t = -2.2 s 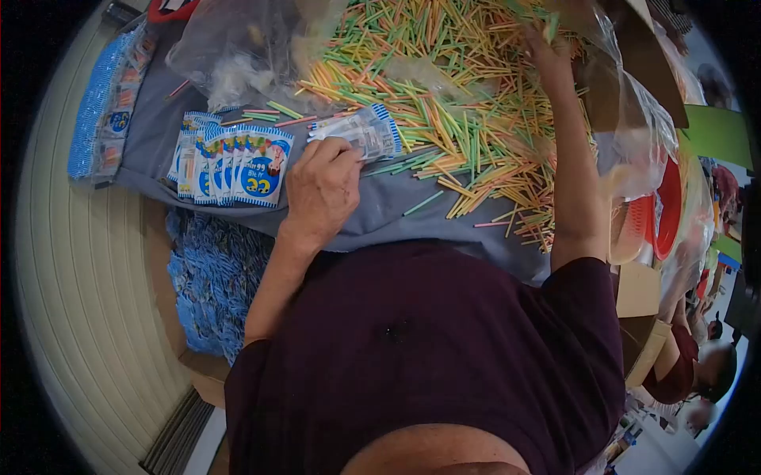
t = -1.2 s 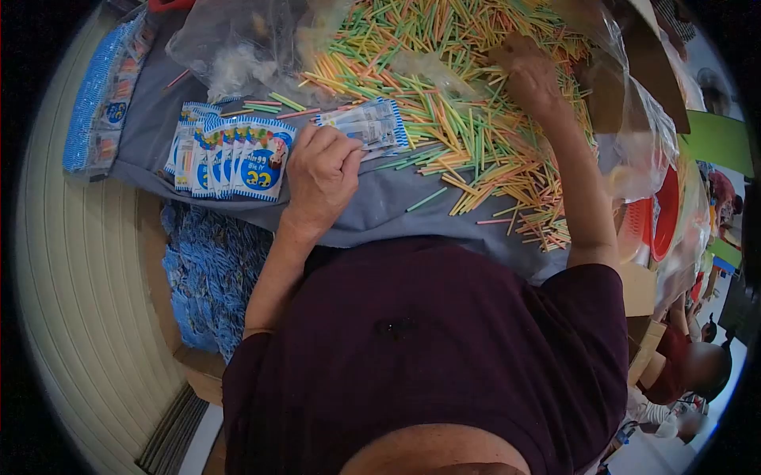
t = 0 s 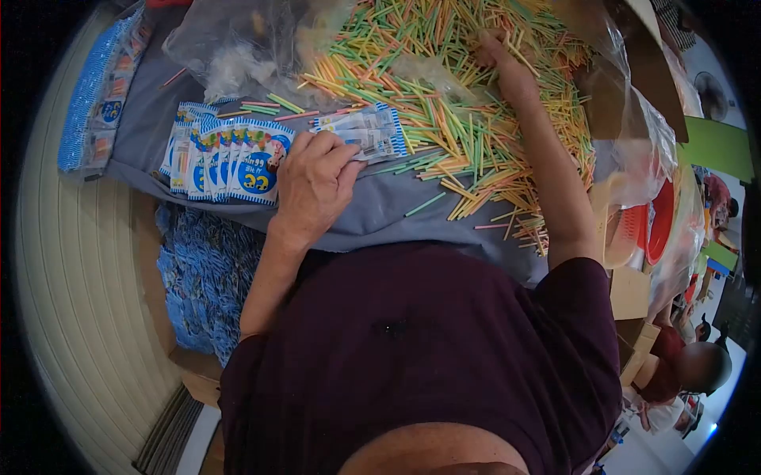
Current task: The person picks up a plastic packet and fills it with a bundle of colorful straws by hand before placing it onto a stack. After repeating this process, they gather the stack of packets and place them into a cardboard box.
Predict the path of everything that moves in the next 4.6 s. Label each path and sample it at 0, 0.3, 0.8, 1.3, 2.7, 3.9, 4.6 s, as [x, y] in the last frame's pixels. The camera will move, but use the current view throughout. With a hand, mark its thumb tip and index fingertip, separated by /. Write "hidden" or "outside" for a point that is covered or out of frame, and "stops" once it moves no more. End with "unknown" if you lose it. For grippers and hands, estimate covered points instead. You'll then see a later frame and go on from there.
blue and white plastic packet: [359, 134] [359, 135] [362, 137] [358, 136] [460, 67] [406, 77] [257, 159]
bundle of colorful straws: [514, 50] [523, 64] [488, 84] [539, 43] [536, 52] hidden hidden
left hand: [354, 162]/[354, 150] [343, 158]/[344, 150] [347, 165]/[349, 159] [333, 160]/[333, 152] [434, 90]/[429, 78] [394, 88]/[408, 79] [266, 158]/[260, 139]
right hand: [484, 39]/[476, 40] [528, 22]/[504, 29] [490, 83]/[469, 60] [512, 37]/[501, 31] [548, 25]/[465, 30] [476, 32]/[461, 11] [489, 133]/[473, 115]

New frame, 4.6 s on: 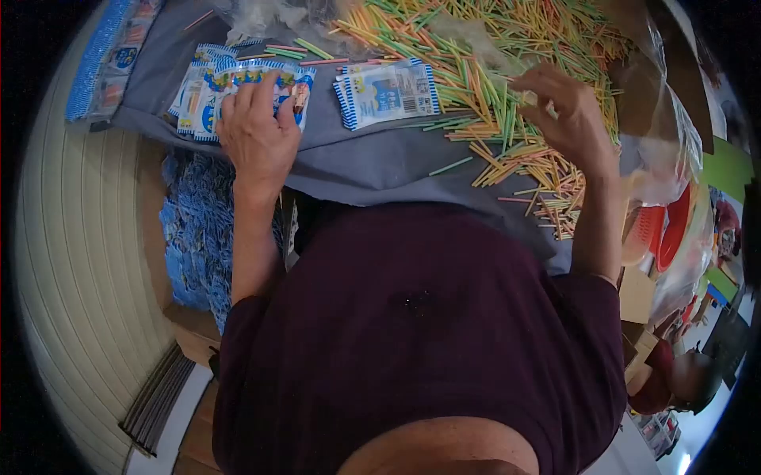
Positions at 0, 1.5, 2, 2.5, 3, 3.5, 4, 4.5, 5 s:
blue and white plastic packet: [390, 94] [385, 85] [385, 82] [456, 33] [456, 28] [451, 19] [460, 26] [298, 92] [300, 97]
bundle of colorful straws: hidden [515, 13] [519, 17] [595, 15] [549, 7] outside hidden hidden hidden
left hand: [287, 101]/[283, 81] [376, 112]/[382, 100] [370, 102]/[369, 97] [437, 49]/[429, 42] [439, 37]/[437, 28] [438, 34]/[434, 22] [462, 40]/[463, 24] [329, 91]/[326, 58] [392, 115]/[394, 108]
right hand: [527, 101]/[513, 81] [522, 13]/outside [486, 9]/[486, 5] [623, 0]/outside outside outside outside [508, 2]/[526, 1] outside

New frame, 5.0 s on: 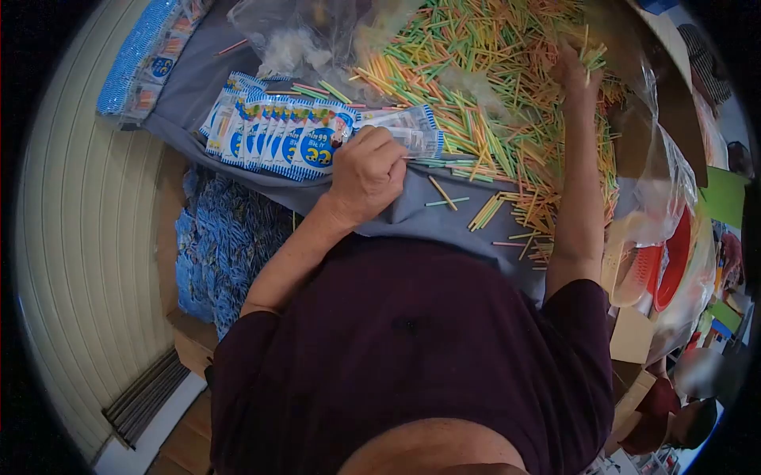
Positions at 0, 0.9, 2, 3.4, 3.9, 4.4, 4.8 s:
blue and white plastic packet: [400, 131] [405, 132] [405, 117] [470, 64] [446, 59] [462, 65] [457, 66]
bundle of colorful straws: [590, 56] hidden [564, 62] [546, 39] [517, 48] [532, 59] [543, 56]
left hand: [400, 160]/[401, 154] [396, 148]/[398, 145] [396, 134]/[389, 127] [459, 84]/[454, 75] [449, 79]/[446, 70] [456, 82]/[453, 73] [450, 83]/[445, 74]
right hand: [566, 43]/[563, 37] [512, 69]/[498, 54] [554, 31]/[537, 30] [533, 2]/[490, 1] [497, 21]/[433, 26] [537, 44]/[465, 20] [557, 42]/[494, 9]

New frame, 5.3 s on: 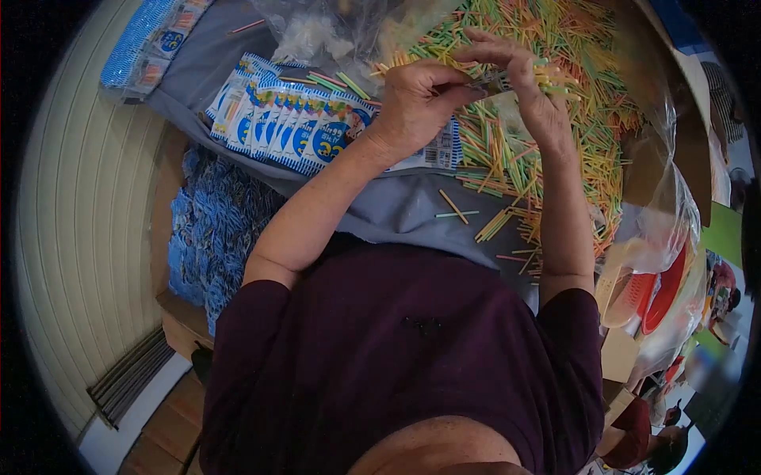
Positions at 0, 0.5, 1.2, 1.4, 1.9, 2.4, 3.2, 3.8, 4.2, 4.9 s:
blue and white plastic packet: [485, 84] [500, 73] [491, 79] [500, 76] [486, 92] [445, 120] [313, 145] stops
bundle of colorful straws: [545, 80] [561, 69] [523, 55] hidden hidden hidden hidden hidden hidden hidden
bundle of colorful straws: hidden hidden hidden hidden hidden hidden hidden [606, 98] [580, 89] [584, 70]
left hand: [475, 99]/[471, 88] [481, 86]/[480, 77] [496, 93]/[501, 71] [495, 84]/[501, 67] [488, 83]/[490, 82] [442, 137]/[446, 116] [422, 172]/[432, 154] [420, 156]/[426, 144] [408, 164]/[419, 154] [404, 156]/[406, 151]
right hand: [511, 60]/[470, 45] [544, 31]/[480, 28] [503, 27]/[462, 5] [556, 31]/outside [552, 32]/outside [463, 125]/[448, 110] [580, 92]/[587, 89] [590, 98]/[593, 96] [570, 90]/[575, 75] [564, 70]/[556, 67]

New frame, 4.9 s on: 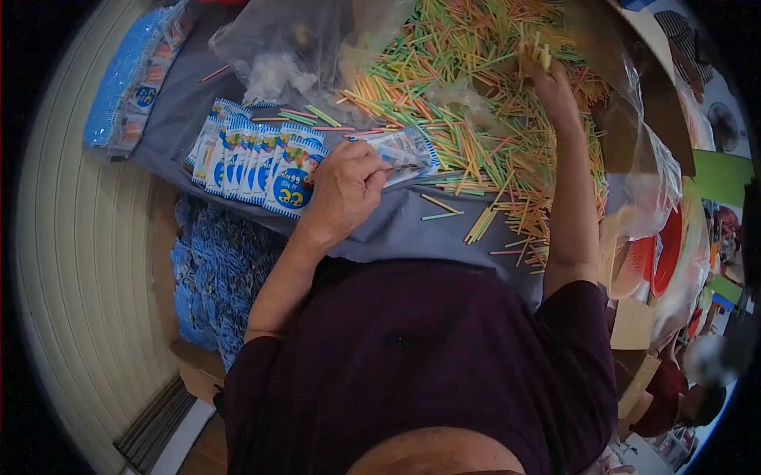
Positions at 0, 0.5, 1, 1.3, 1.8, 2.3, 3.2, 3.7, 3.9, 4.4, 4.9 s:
blue and white plastic packet: [392, 154] [398, 152] [405, 151] [467, 103] [475, 81] [479, 62] [442, 87] [390, 117] [322, 178] [304, 179] [304, 179]
bundle of colorful straws: [539, 53] [574, 76] [568, 80] [563, 78] [535, 62] [514, 45] hidden hidden hidden hidden hidden
left hand: [381, 174]/[382, 170] [383, 177]/[384, 168] [388, 166]/[386, 161] [449, 117]/[443, 110] [459, 101]/[457, 92] [462, 77]/[462, 66] [462, 111]/[459, 92] [403, 126]/[404, 114] [336, 169]/[325, 170] [374, 185]/[373, 144] [414, 187]/[410, 170]
right hand: [520, 58]/[513, 57] [556, 59]/[540, 52] [554, 65]/[552, 78] [565, 56]/[548, 50] [526, 34]/[487, 34] [493, 14]/[445, 24] [453, 64]/[435, 37] [395, 158]/[370, 87] [486, 71]/[483, 46] [537, 36]/[547, 27] [543, 61]/[553, 49]

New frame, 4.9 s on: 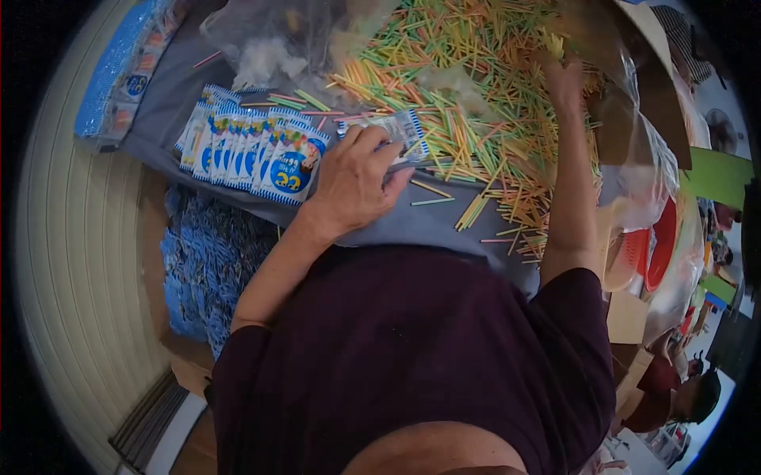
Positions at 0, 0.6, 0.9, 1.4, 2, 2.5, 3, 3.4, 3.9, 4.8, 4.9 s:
blue and white plastic packet: [383, 138] [383, 138] [387, 134] [397, 136] [380, 139] [479, 94] [487, 87] [450, 97] [408, 110] [309, 162] [309, 162]
bundle of mostly yellow straws: [555, 46] [569, 66] [576, 76] [549, 77] [544, 83] [572, 91] [530, 80] hidden hidden hidden hidden
left hand: [404, 171]/[399, 154] [397, 165]/[412, 139] [398, 167]/[399, 152] [394, 158]/[391, 155] [387, 161]/[382, 160] [449, 101]/[446, 97] [467, 101]/[463, 93] [478, 112]/[483, 81] [421, 116]/[422, 94] [328, 154]/[322, 117] [385, 166]/[389, 132]
right hand: [538, 50]/[549, 39] [535, 52]/[509, 45] [547, 54]/[521, 43] [520, 65]/[504, 54] [539, 60]/[493, 58] [594, 69]/[528, 40] [515, 72]/[458, 49] [480, 70]/[452, 46] [452, 105]/[451, 81] [528, 87]/[552, 97] [501, 84]/[535, 91]

